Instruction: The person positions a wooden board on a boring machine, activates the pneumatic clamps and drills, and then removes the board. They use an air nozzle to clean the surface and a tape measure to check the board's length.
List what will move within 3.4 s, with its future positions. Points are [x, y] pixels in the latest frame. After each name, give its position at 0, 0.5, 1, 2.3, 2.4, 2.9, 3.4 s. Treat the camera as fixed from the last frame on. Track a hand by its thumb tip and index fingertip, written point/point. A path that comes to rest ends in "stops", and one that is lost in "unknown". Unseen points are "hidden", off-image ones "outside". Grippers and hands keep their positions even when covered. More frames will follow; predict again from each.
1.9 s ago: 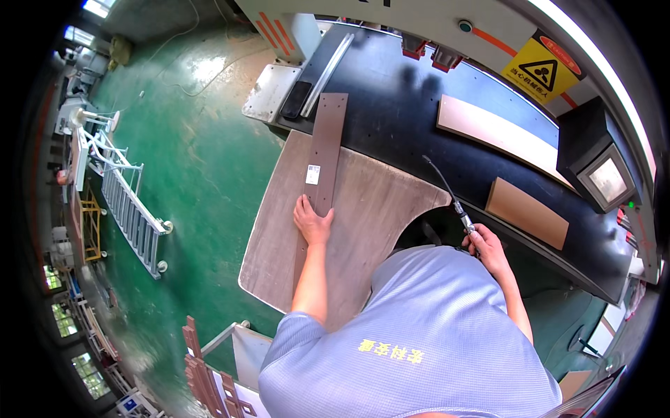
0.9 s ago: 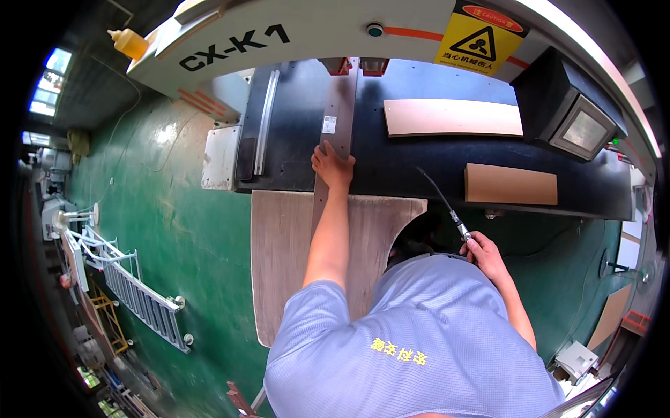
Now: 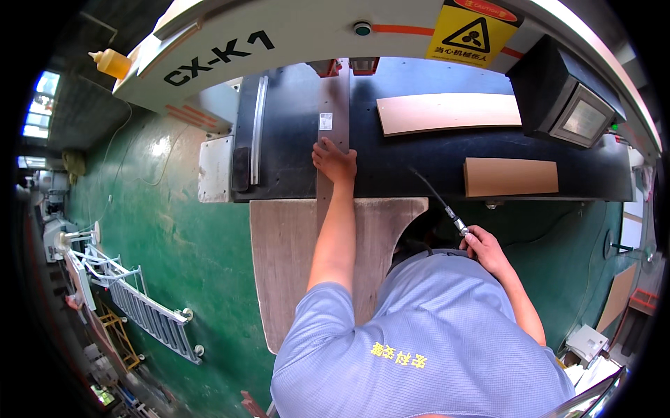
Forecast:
air blow gun with long nozzle: [456, 220] [454, 219] [453, 221] [441, 149] [432, 126] [428, 116] [448, 206]
right hand: [466, 236]/[461, 236] [464, 234]/[460, 235] [464, 235]/[460, 235] [450, 177]/[450, 153] [439, 154]/[444, 127] [436, 146]/[440, 121] [456, 222]/[458, 216]

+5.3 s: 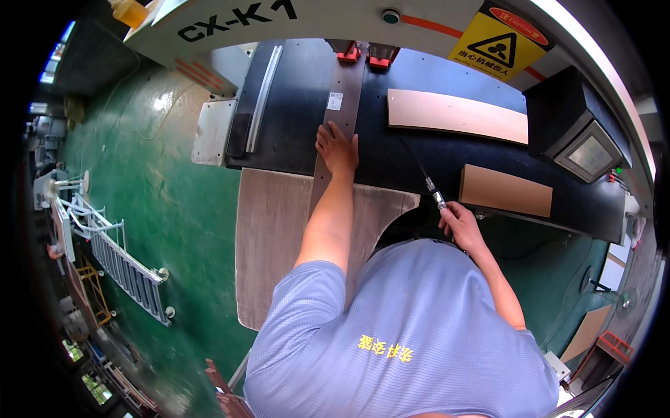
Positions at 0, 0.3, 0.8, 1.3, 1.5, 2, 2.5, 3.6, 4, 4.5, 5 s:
air blow gun with long nozzle: [435, 194] [433, 186] [432, 188] [432, 192] [432, 194] [434, 202] [439, 203] [437, 183] [433, 117] [433, 152] [426, 194]
right hand: [441, 211]/[439, 211] [438, 201]/[436, 205] [437, 204]/[435, 209] [437, 207]/[435, 211] [437, 209]/[435, 214] [439, 219]/[438, 222] [442, 218]/[441, 223] [440, 202]/[439, 199] [435, 146]/[440, 135] [437, 175]/[437, 162] [434, 210]/[432, 206]

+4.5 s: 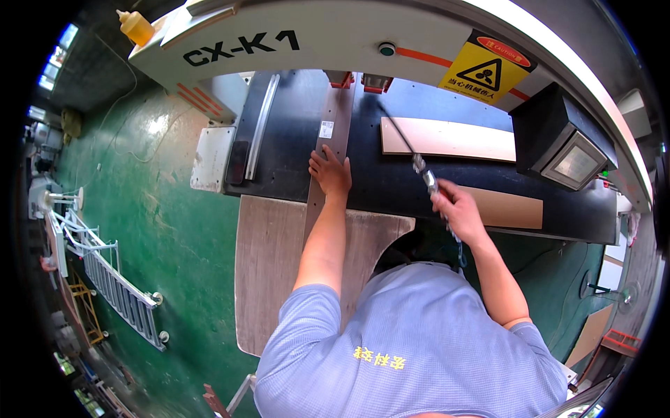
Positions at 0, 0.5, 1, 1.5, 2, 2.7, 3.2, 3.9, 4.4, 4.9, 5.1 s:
air blow gun with long nozzle: [426, 176] [421, 216] [431, 222] [419, 232] [419, 229] [426, 217] [426, 217] [428, 231] [440, 228] [429, 230] [427, 235]
narrow brown wooden strip with label: [339, 146] [339, 147] [338, 147] [339, 148] [338, 147] [338, 147] [338, 147] [338, 147] [328, 178] [300, 311] [296, 319]
narrow brown wooden strip with label: [325, 144] [323, 145] [322, 145] [324, 145] [324, 145] [324, 145] [323, 145] [323, 145] [313, 175] [298, 298] [296, 306]
right hand: [431, 197]/[430, 185] [430, 231]/[427, 228] [439, 236]/[435, 236] [425, 246]/[426, 245] [426, 243]/[426, 242] [432, 232]/[431, 236] [432, 233]/[430, 237] [434, 245]/[433, 249] [446, 245]/[443, 246] [440, 242]/[437, 241] [441, 247]/[439, 247]

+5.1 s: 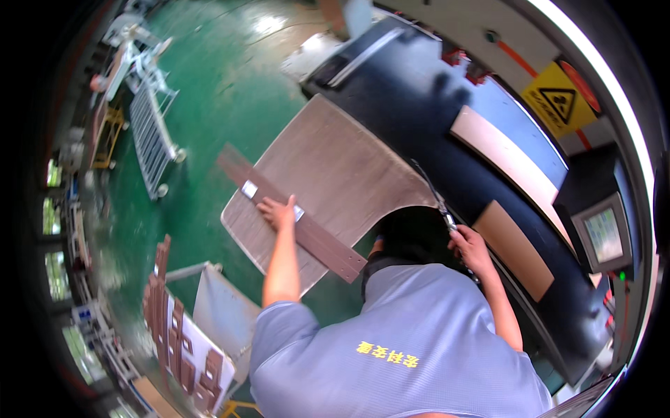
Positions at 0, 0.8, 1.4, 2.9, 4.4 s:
air blow gun with long nozzle: [446, 215] [444, 208] [446, 207] [441, 211] [472, 180]
narrow brown wooden strip with label: [287, 224] [346, 165] [408, 99] [408, 90] [412, 91]
narrow brown wooden strip with label: [295, 213] [358, 175] [420, 109] [418, 101] [422, 100]
left hand: [292, 199]/[263, 197] [351, 194]/[347, 165] [415, 124]/[409, 101] [415, 113]/[409, 92] [419, 113]/[411, 92]
right hand: [451, 233]/[448, 234] [447, 224]/[444, 224] [444, 222]/[443, 223] [438, 223]/[438, 227] [463, 196]/[475, 190]

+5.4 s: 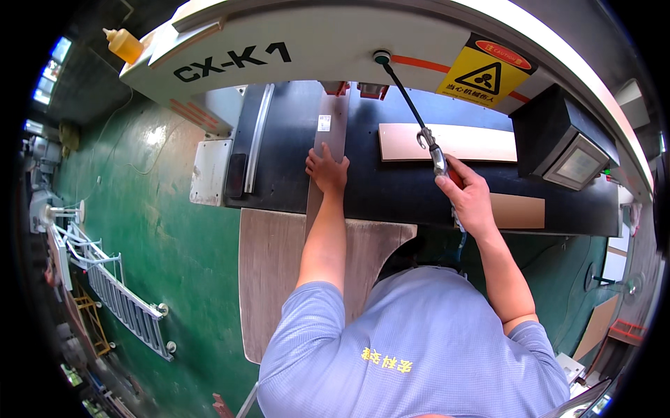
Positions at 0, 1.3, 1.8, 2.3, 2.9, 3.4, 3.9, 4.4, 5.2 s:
air blow gun with long nozzle: [433, 149] [438, 257] [425, 263] [426, 250] [424, 225] [426, 222] [425, 224] [438, 242] [423, 263]
narrow brown wooden strip with label: [321, 143] [317, 173] [316, 179] [318, 159] [321, 154] [321, 154] [321, 154] [318, 160] [292, 251]
narrow brown wooden strip with label: [337, 144] [333, 181] [332, 187] [333, 165] [335, 158] [335, 157] [335, 158] [333, 166] [312, 278]
left hand: [343, 158]/[323, 144] [324, 217]/[315, 192] [317, 277]/[307, 246] [343, 182]/[314, 170] [342, 179]/[315, 167] [342, 179]/[315, 168] [342, 179]/[315, 168] [339, 185]/[312, 174] [296, 274]/[284, 262]
right hand: [436, 180]/[440, 160] [450, 263]/[443, 258] [439, 269]/[433, 265] [435, 260]/[434, 254] [432, 237]/[428, 232] [433, 235]/[429, 231] [433, 235]/[429, 233] [447, 252]/[446, 262] [435, 271]/[431, 266]

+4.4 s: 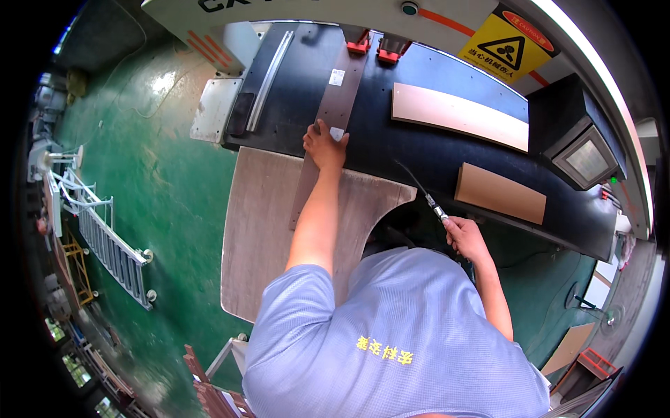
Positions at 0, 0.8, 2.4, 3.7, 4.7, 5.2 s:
air blow gun with long nozzle: [437, 208] [419, 228] [454, 257] [446, 260] [474, 275] [497, 271]
narrow brown wooden strip with label: [328, 109] [285, 197] [385, 188] [405, 175] [436, 92] [417, 91]
narrow brown wooden strip with label: [342, 113] [301, 225] stops
left hand: [345, 137]/[319, 121] [285, 222]/[275, 207] [349, 201]/[358, 177] [388, 184]/[396, 162] [467, 117]/[465, 96] [438, 119]/[442, 98]
right hand: [444, 220]/[442, 230] [429, 238]/[426, 233] [460, 267]/[453, 268] [452, 268]/[447, 264] [474, 288]/[472, 282] [493, 282]/[486, 280]

